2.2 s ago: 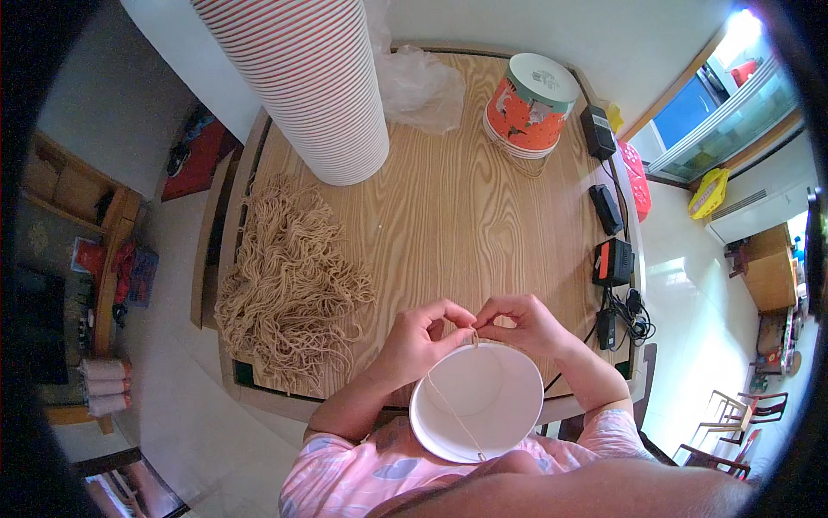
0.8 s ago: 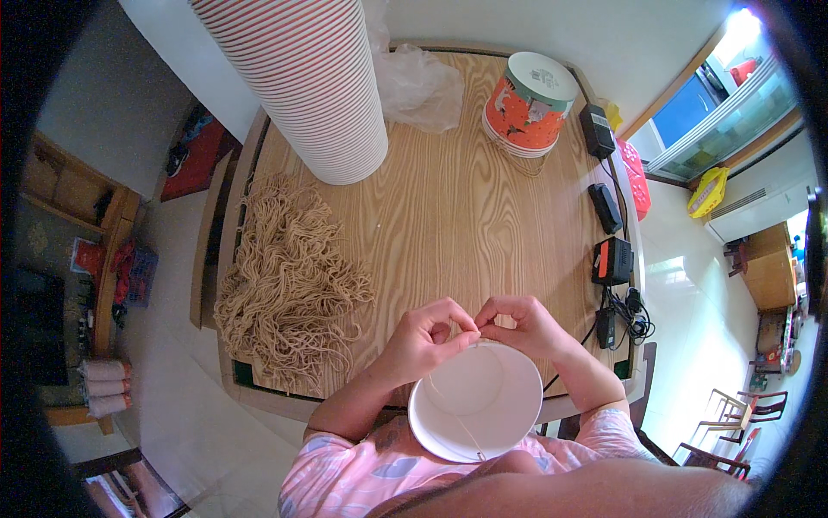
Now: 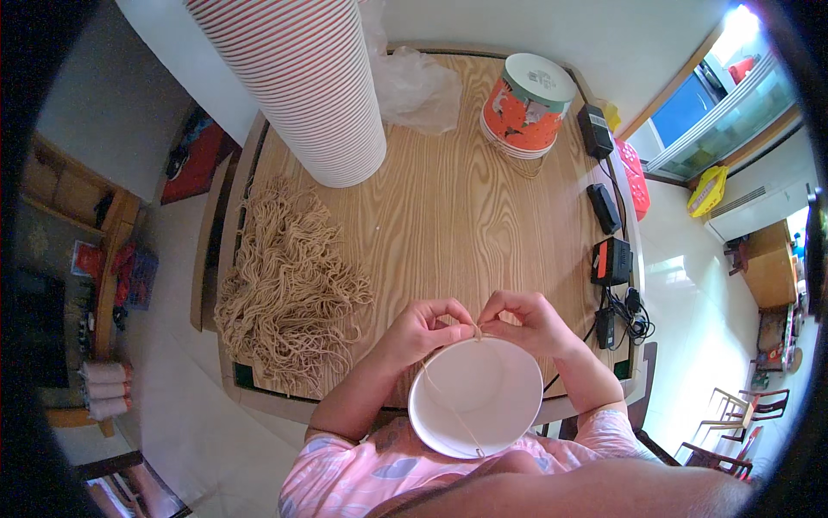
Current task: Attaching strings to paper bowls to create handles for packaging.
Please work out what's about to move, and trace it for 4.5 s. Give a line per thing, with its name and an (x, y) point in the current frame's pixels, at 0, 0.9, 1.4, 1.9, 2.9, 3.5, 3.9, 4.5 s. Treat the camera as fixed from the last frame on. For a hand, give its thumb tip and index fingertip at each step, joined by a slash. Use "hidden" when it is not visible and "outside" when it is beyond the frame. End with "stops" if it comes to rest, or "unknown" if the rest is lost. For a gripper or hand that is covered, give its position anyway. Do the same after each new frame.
right hand: (485, 328)/(484, 326) (492, 322)/(494, 318) (484, 332)/(482, 320) (485, 324)/(499, 325) (476, 346)/(490, 336) (476, 341)/(488, 328) (476, 343)/(487, 325) (482, 321)/(480, 311)

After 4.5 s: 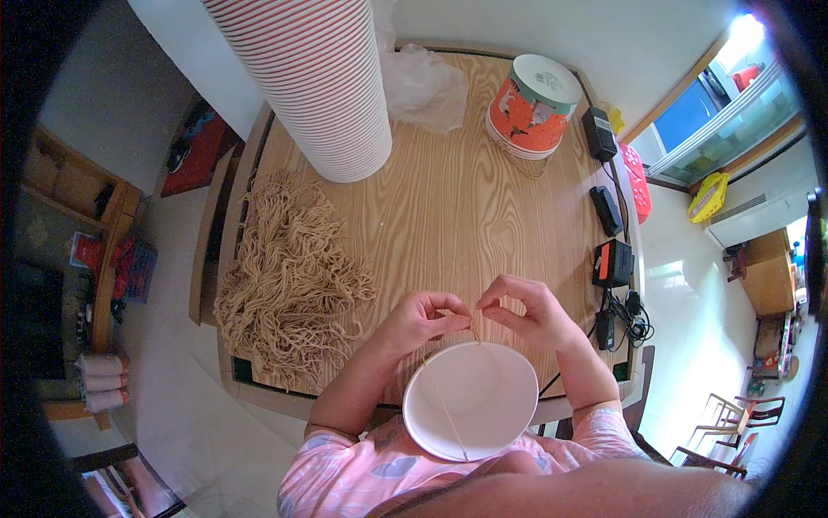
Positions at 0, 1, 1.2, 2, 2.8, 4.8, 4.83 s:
orange paper bowl with white inside: (470, 400) (470, 400) (469, 400) (477, 440) (479, 450) stops
tan twine string: (428, 376) (429, 375) (427, 373) (478, 378) (477, 425) stops
left hand: (466, 320)/(468, 318) (462, 317)/(466, 314) (462, 316)/(465, 312) (480, 365)/(477, 362) (480, 393)/(483, 366) (493, 386)/(491, 381) (493, 386)/(491, 381)
right hand: (486, 319)/(483, 309) (486, 331)/(488, 322) (478, 336)/(482, 326) (487, 377)/(492, 373) (499, 387)/(501, 384) stops

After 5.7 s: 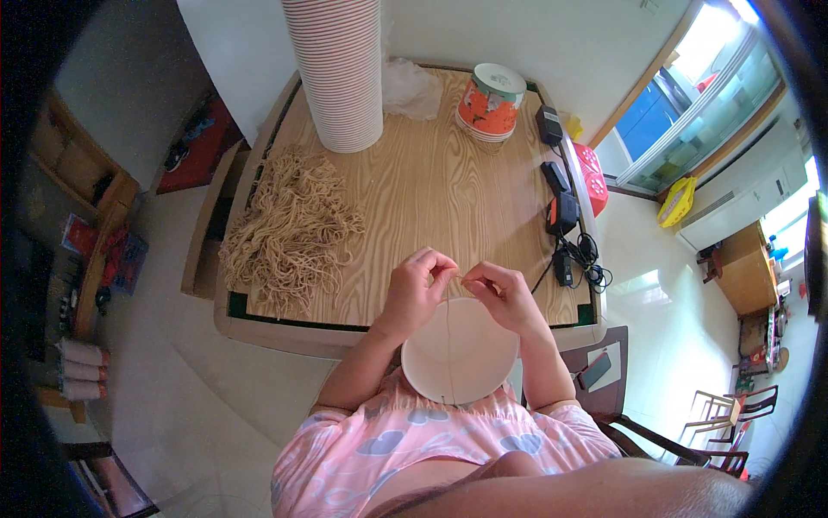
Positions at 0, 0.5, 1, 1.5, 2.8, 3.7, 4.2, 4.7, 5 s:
tan twine string: (448, 320) (451, 317) (450, 314) (451, 305) (462, 278) (462, 284) (456, 289) (450, 283) (435, 337)
right hand: (468, 283)/(470, 285) (471, 280)/(470, 285) (467, 275)/(466, 279) (468, 257)/(462, 264) (471, 274)/(470, 273) (471, 273)/(467, 279) (462, 286)/(460, 290) (466, 293)/(465, 296) (467, 301)/(467, 305)

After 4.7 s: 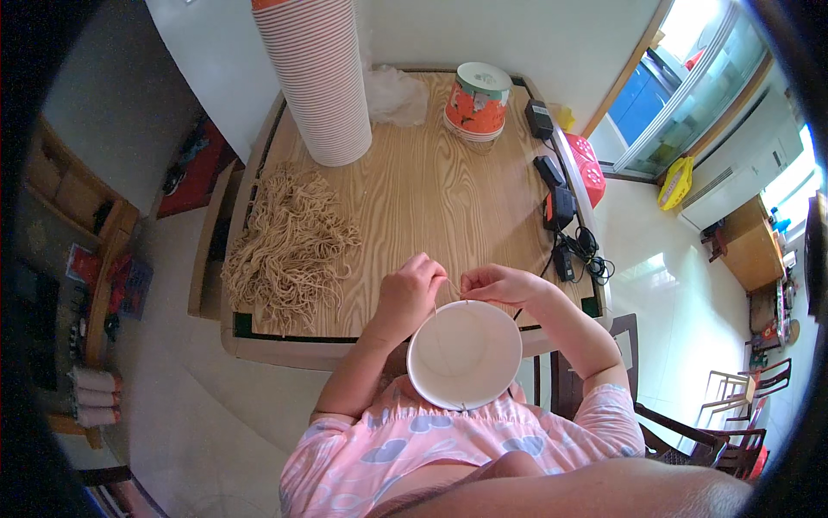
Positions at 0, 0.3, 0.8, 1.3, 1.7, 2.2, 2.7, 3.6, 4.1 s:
orange paper bowl with white inside: (464, 355) (463, 358) (463, 355) (456, 318) (457, 317) (457, 315) (456, 313) (457, 314) (458, 340)
tan twine string: (448, 289) (437, 344) (432, 357) (454, 331) (436, 356) (436, 356) (434, 353) (452, 299) (424, 362)
left hand: (442, 279)/(438, 277) (441, 286)/(441, 275) (450, 306)/(452, 297) (451, 301)/(446, 297) (450, 308)/(449, 302) (453, 305)/(450, 299) (448, 298)/(449, 293) (447, 286)/(443, 284) (450, 295)/(446, 291)
right hand: (465, 297)/(464, 301) (466, 306)/(467, 310) (481, 325)/(481, 305) (477, 326)/(468, 318) (475, 330)/(470, 316) (477, 328)/(468, 314) (475, 321)/(470, 309) (479, 317)/(473, 308) (474, 330)/(471, 319)

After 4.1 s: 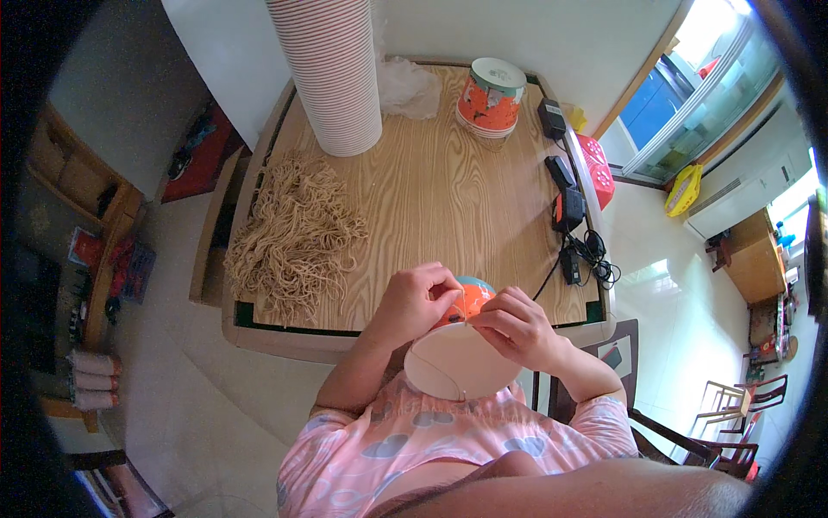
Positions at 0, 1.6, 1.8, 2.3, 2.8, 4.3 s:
orange paper bowl with white inside: (463, 341) (462, 341) (465, 319) (426, 274) (426, 252) (430, 243)
tan twine string: (428, 361) (431, 368) (439, 352) (457, 315) (473, 280) (452, 277)
left hand: (457, 294)/(453, 290) (453, 297)/(452, 296) (473, 305)/(470, 303) (480, 312)/(469, 270) (424, 254)/(439, 239) (378, 244)/(400, 221)
right hand: (480, 330)/(478, 320) (479, 321)/(476, 313) (485, 278)/(490, 264) (496, 222)/(489, 221) (458, 299)/(442, 287) (495, 266)/(501, 246)

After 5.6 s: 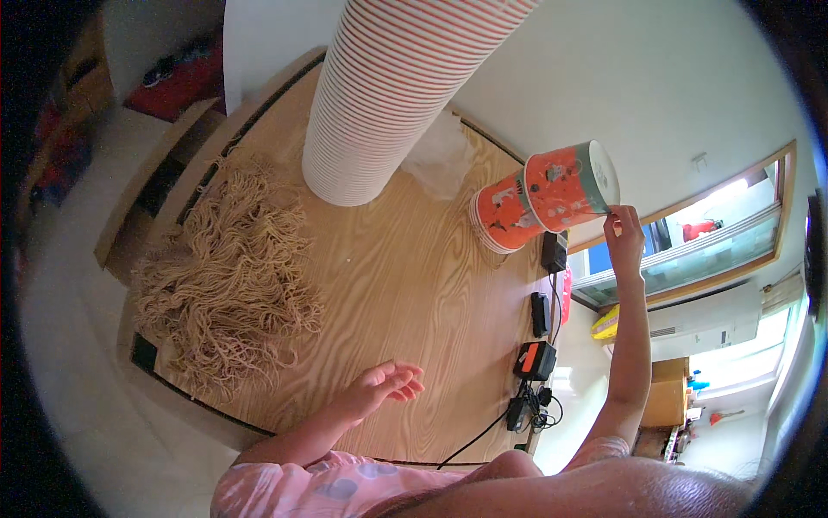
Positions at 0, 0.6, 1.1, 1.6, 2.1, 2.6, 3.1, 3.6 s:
orange paper bowl with white inside: (569, 186) (548, 194) (537, 199) (530, 202) (529, 203) (525, 204) (533, 206) (541, 212)
left hand: (406, 372)/(419, 374) (408, 378)/(420, 380) (410, 378)/(421, 381) (410, 378)/(421, 381) (410, 378)/(421, 382) (410, 380)/(421, 385) (369, 293)/(363, 252) outside
right hand: (613, 218)/(613, 210) (592, 221)/(592, 213) (578, 223)/(578, 214) (572, 226)/(570, 216) (567, 227)/(567, 217) (564, 231)/(562, 219) (570, 186)/(567, 169) (546, 16)/(538, 8)

